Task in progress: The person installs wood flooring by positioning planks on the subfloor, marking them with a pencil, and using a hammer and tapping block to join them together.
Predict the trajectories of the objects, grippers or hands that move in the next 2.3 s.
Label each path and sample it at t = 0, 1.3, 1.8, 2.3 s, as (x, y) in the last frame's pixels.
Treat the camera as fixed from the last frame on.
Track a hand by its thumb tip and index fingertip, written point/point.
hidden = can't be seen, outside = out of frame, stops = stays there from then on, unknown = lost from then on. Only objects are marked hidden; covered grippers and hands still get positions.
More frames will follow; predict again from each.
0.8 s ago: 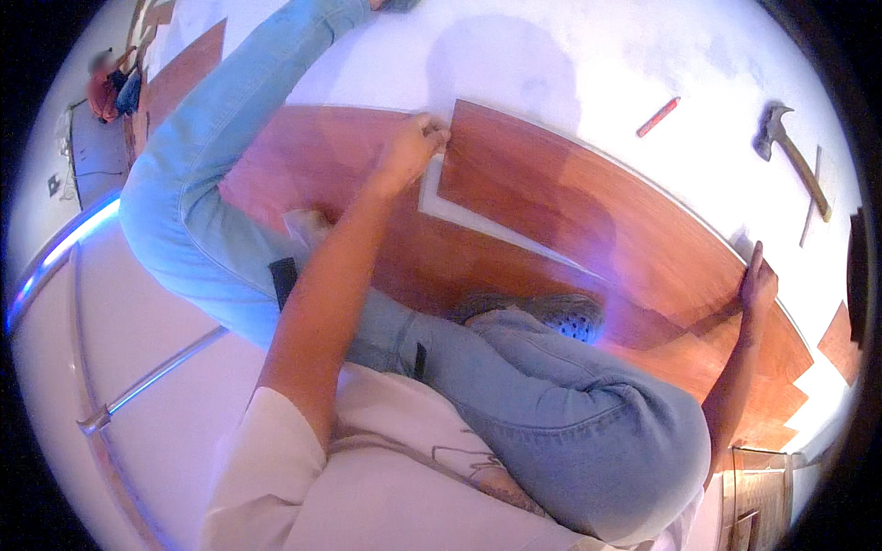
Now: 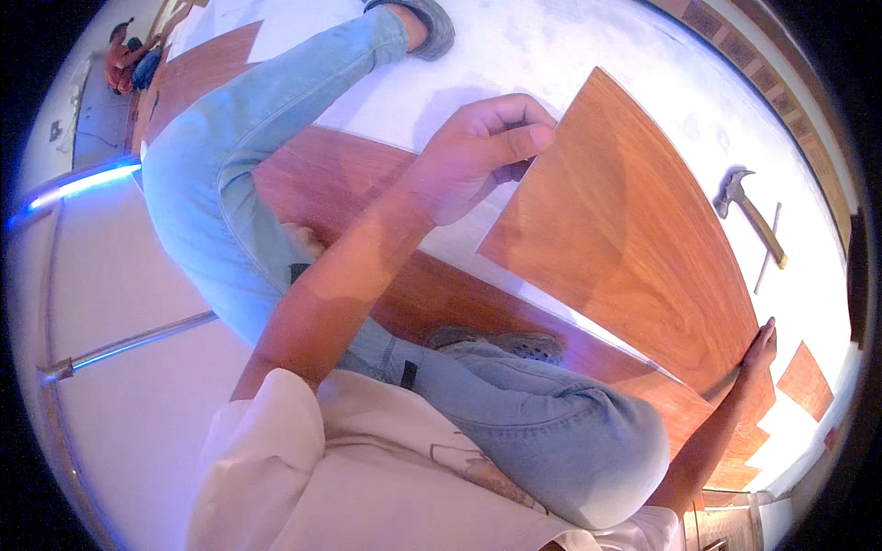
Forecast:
reddish-brown wood flooring plank: (634, 241) (721, 121) (705, 109) (720, 112)
left hand: (545, 133)/(554, 142) (494, 10)/(502, 6) outside outside
right hand: (771, 318)/(760, 334) (777, 197)/(774, 191) (711, 207)/(736, 203) (706, 214)/(726, 206)

